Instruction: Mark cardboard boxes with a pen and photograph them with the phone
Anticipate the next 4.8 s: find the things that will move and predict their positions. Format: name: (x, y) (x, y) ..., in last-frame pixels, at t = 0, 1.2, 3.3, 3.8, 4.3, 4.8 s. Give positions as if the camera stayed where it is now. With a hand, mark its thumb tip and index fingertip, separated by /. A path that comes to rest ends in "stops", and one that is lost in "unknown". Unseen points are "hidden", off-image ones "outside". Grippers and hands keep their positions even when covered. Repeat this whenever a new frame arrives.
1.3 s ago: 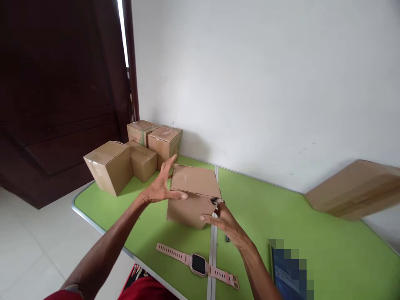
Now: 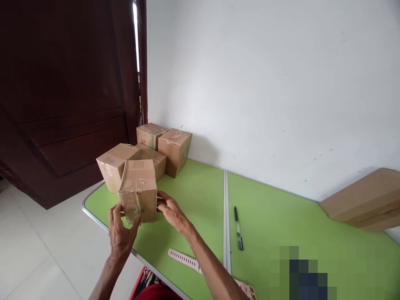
taped brown cardboard box: (138, 191) (143, 177) stops
long cardboard box with black round mark: (366, 201) (366, 201) (290, 215) (235, 233) (235, 189) (221, 179)
left hand: (140, 212)/(126, 203) (170, 219)/(159, 216) (282, 250)/(276, 222) (247, 271)/(230, 205) (215, 200)/(203, 178) (210, 193)/(205, 183)
right hand: (154, 203)/(148, 191) (270, 229)/(264, 218) (303, 247)/(290, 221) (274, 231)/(234, 221) (258, 190)/(228, 188) (274, 194)/(241, 190)

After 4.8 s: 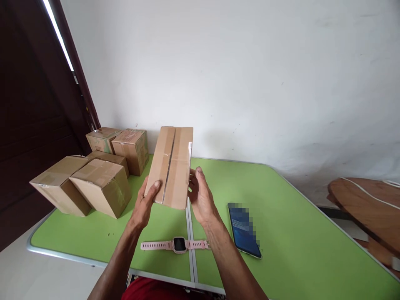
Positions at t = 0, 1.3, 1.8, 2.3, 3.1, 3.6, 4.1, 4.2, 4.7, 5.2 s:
long cardboard box with black round mark: (171, 167) hidden (210, 217) (195, 185) (154, 167) (179, 181) (165, 175) (161, 179) (166, 209) (175, 204)
left hand: (159, 181)/(159, 174) (169, 208)/(162, 161) (183, 160)/(185, 154) (178, 207)/(161, 150) (152, 174)/(132, 156) unknown

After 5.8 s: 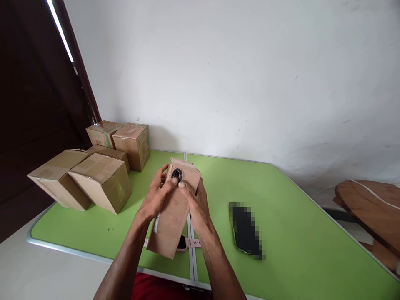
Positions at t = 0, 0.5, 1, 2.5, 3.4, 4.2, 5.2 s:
long cardboard box with black round mark: (173, 208) (179, 213) (181, 218) (167, 190) (188, 223) (187, 222) (183, 219)
black and clear pen: hidden hidden hidden (200, 196) (247, 221) (257, 230) (278, 220)
left hand: (176, 176)/(172, 165) (183, 194)/(164, 162) (185, 202)/(164, 162) (170, 180)/(148, 154) (187, 196)/(169, 166) (188, 195)/(168, 165) (182, 193)/(164, 166)
right hand: (179, 181)/(183, 169) (184, 181)/(188, 174) (184, 182)/(191, 175) (199, 196)/(196, 200) (213, 202)/(211, 194) (210, 205)/(211, 201) (234, 189)/(233, 179)

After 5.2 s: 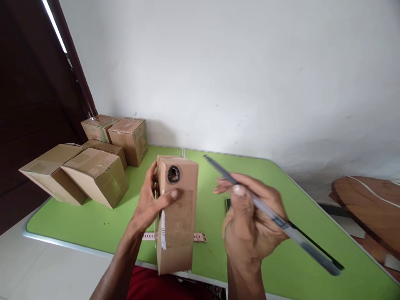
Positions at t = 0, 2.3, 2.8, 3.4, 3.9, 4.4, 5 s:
long cardboard box with black round mark: (177, 213) hidden hidden (161, 202) (164, 201) stops
black and clear pen: (273, 215) (202, 203) stops
smartphone: hidden (163, 219) (164, 213) (193, 211) (232, 213) (235, 214) (228, 207)
right hand: (229, 183)/(228, 174) (196, 196)/(143, 219) (188, 197)/(151, 205) (218, 198)/(178, 201) (239, 202)/(223, 203) (238, 206)/(235, 212) (230, 201)/(236, 201)

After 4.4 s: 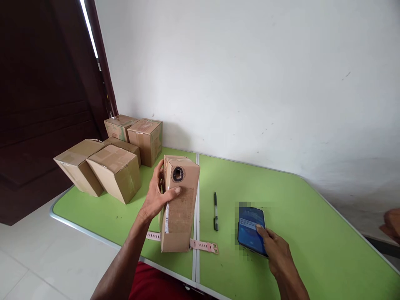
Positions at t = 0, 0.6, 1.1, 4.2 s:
long cardboard box with black round mark: (179, 203) (178, 200) (180, 178) (122, 135)
smartphone: (252, 229) (248, 221) stops
left hand: (181, 187)/(166, 159) (179, 183)/(164, 157) (173, 174)/(159, 148) unknown
right hand: (255, 221)/(251, 227) (247, 214)/(254, 215) (174, 197)/(196, 173) (129, 137)/(142, 132)

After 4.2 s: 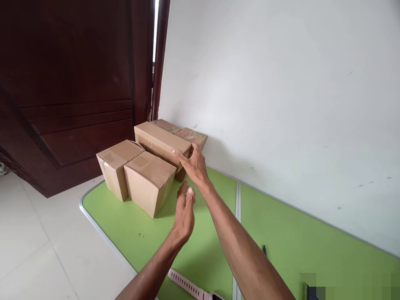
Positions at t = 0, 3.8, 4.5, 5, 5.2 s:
taped brown cardboard box: (150, 183) (335, 282) (337, 281) (259, 199) (262, 212)
long cardboard box with black round mark: (162, 142) (179, 158) stops
right hand: (173, 149)/(185, 145) outside (323, 299)/(276, 258) (368, 268)/(318, 210) (329, 252)/outside

